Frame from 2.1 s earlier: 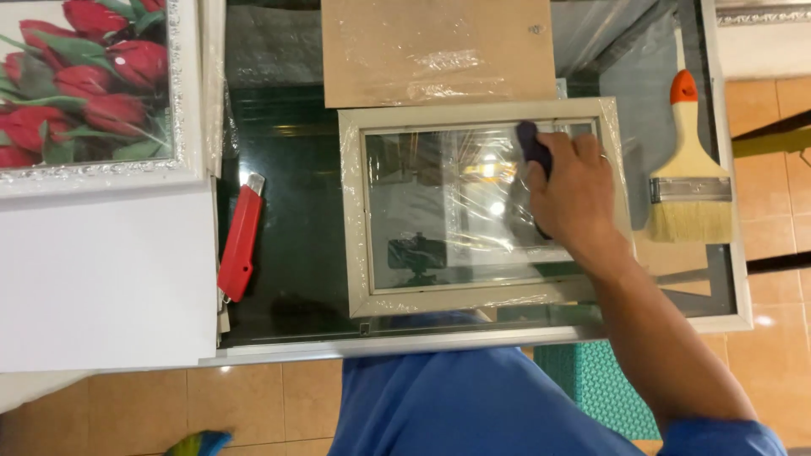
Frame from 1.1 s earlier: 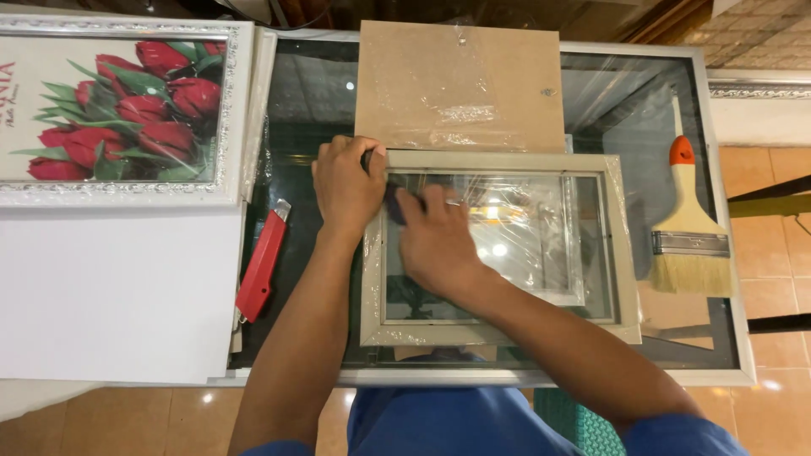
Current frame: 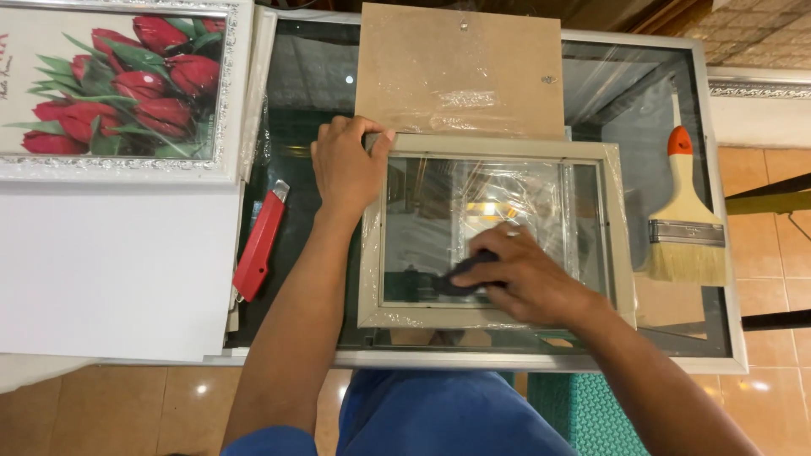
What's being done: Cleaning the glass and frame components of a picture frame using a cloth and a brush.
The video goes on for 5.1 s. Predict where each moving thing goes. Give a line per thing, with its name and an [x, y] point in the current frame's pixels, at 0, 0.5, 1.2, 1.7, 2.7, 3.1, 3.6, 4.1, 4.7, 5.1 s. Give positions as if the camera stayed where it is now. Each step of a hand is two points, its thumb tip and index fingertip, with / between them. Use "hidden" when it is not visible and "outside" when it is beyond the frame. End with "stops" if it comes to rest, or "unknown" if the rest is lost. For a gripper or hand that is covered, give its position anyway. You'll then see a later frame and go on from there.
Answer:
dark navy cloth: [466, 274] [419, 252] [427, 191] [577, 205] [481, 255] [443, 202] [556, 235] [464, 222] [399, 202] [536, 225]
right hand: [486, 290]/[463, 287] [417, 257]/[420, 247] [435, 208]/[438, 178] [578, 202]/[588, 185] [483, 275]/[478, 234] [434, 225]/[448, 176] [547, 230]/[561, 194] [467, 210]/[469, 177] [407, 208]/[410, 173] [524, 216]/[548, 187]

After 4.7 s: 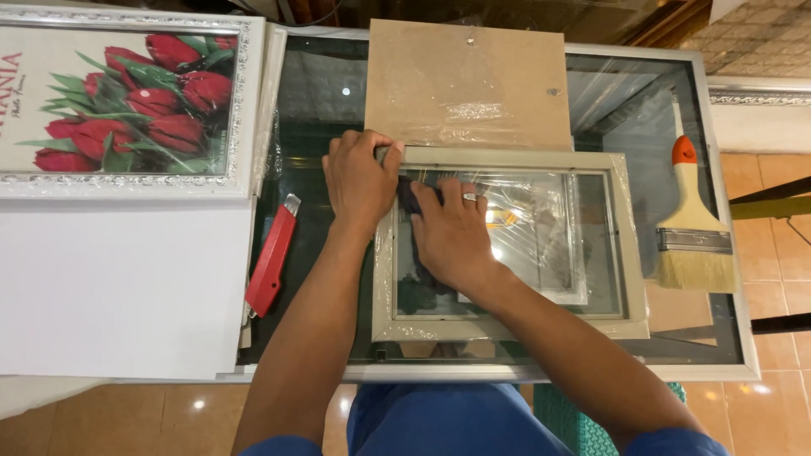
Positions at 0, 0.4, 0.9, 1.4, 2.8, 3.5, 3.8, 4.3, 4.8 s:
dark navy cloth: [413, 215] [550, 237] [501, 221] [519, 273] [512, 228] [537, 269] [446, 200] [545, 207] [462, 214]
left hand: [399, 151]/[389, 152] [399, 149]/[390, 151] [399, 149]/[389, 150] [516, 276]/[503, 179] [533, 244]/[517, 197] [550, 292]/[549, 237] [460, 182]/[440, 168] [559, 190]/[528, 183] [465, 231]/[457, 188]
right hand: [422, 221]/[424, 186] [537, 228]/[560, 198] [498, 211]/[504, 183] [510, 254]/[501, 224] [528, 268]/[512, 200] [542, 255]/[524, 226] [593, 190]/[591, 170] [631, 158]/[612, 154] [621, 179]/[608, 149]

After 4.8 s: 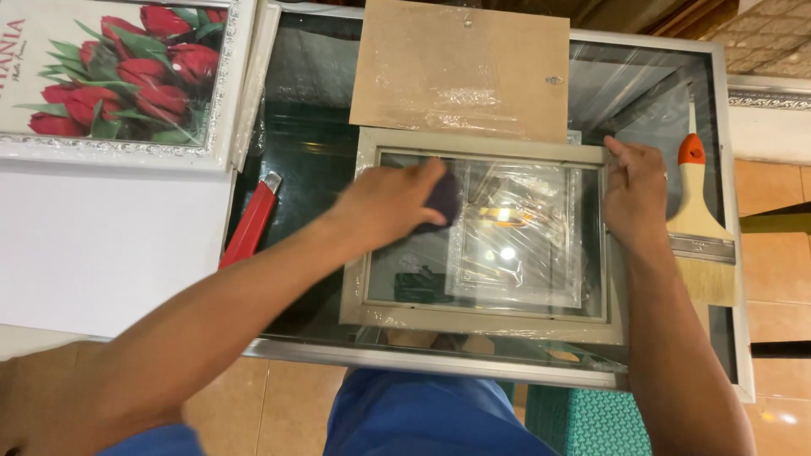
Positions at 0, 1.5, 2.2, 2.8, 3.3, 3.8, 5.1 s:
dark navy cloth: [441, 199] [602, 253] [497, 265] [401, 256] [586, 234] [436, 213] hidden
left hand: [443, 217]/[438, 172] [587, 268]/[589, 232] [484, 278]/[513, 252] [389, 248]/[424, 250] [573, 216]/[603, 211] [421, 226]/[449, 195] [530, 180]/[518, 167]
right hand: [620, 173]/[607, 141] [594, 164]/[601, 148] [594, 164]/[598, 147] [597, 166]/[600, 148] [597, 164]/[602, 147] [606, 161]/[598, 148] [618, 171]/[599, 141]

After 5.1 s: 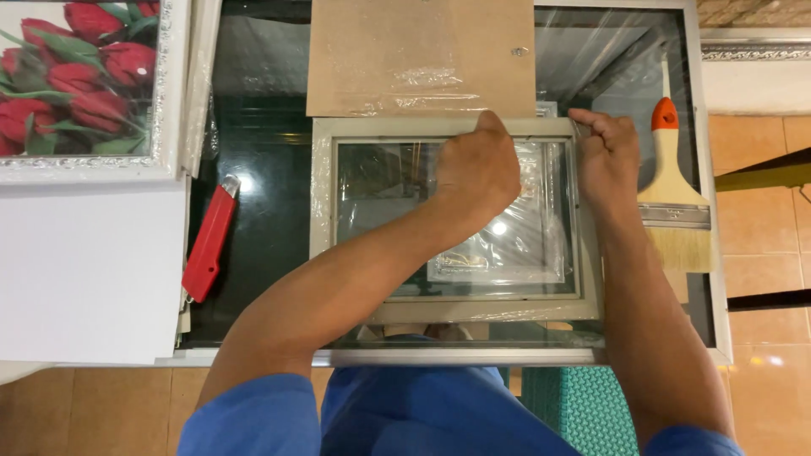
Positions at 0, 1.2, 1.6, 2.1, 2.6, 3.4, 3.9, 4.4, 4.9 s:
dark navy cloth: hidden [535, 273] [379, 269] [453, 184] [621, 71] [627, 77] stops
wide paintbrush with orange-tipped handle: [670, 193] [670, 193] [670, 193] [670, 193] [670, 193] [670, 193] [670, 193] [664, 197] [617, 184]
left hand: [501, 160]/[488, 148] [529, 261]/[540, 257] [359, 275]/[361, 243] [459, 190]/[431, 156] [336, 204]/[308, 156] [208, 240]/[176, 219] [226, 240]/[207, 224] [335, 210]/[305, 170] [315, 206]/[308, 176]
right hand: [591, 144]/[569, 114] [575, 125]/[571, 119] [577, 126]/[573, 121] [517, 199]/[528, 134] [634, 77]/[635, 38] [606, 164]/[612, 138] [569, 177]/[581, 144] [648, 179]/[683, 178] [662, 161]/[655, 143]

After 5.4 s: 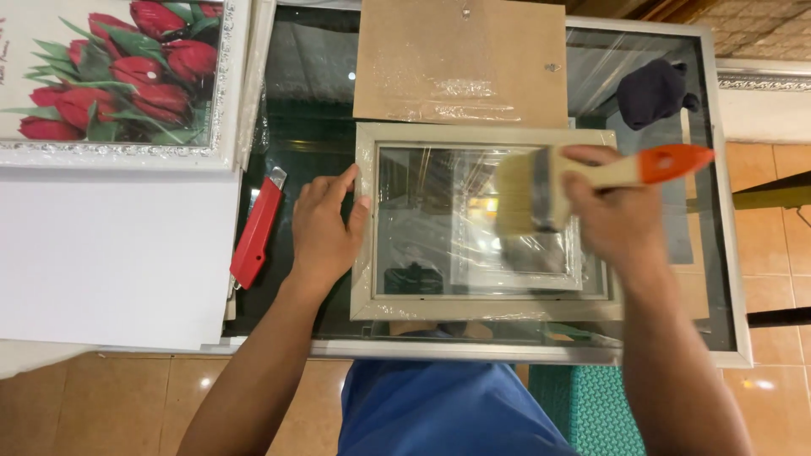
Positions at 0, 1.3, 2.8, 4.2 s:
wide paintbrush with orange-tipped handle: [585, 180] [539, 252] [468, 149] [576, 236]
right hand: [570, 185]/[565, 157] [522, 261]/[516, 232] [449, 155]/[447, 126] [554, 251]/[542, 209]

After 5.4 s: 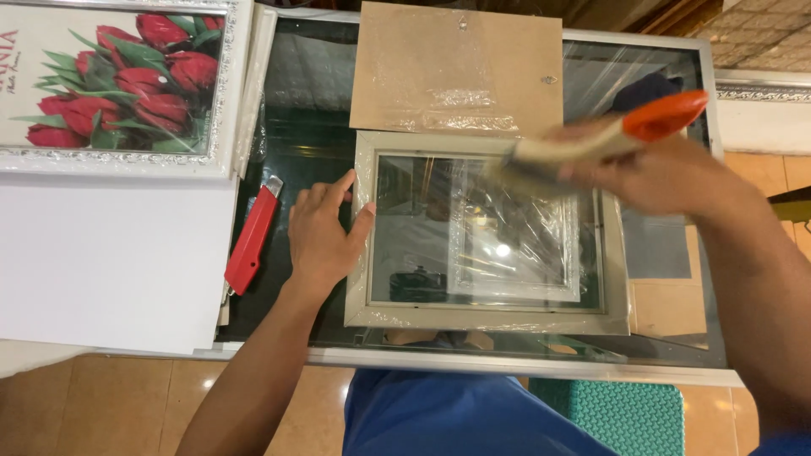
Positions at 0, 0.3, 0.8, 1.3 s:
wide paintbrush with orange-tipped handle: [587, 148] [532, 155] [496, 107] [414, 117]
left hand: [368, 208]/[352, 173] [369, 209]/[353, 174] [361, 204]/[354, 175] [350, 206]/[356, 179]
right hand: [579, 175]/[556, 148] [535, 180]/[514, 158] [492, 142]/[480, 113] [414, 142]/[395, 115]

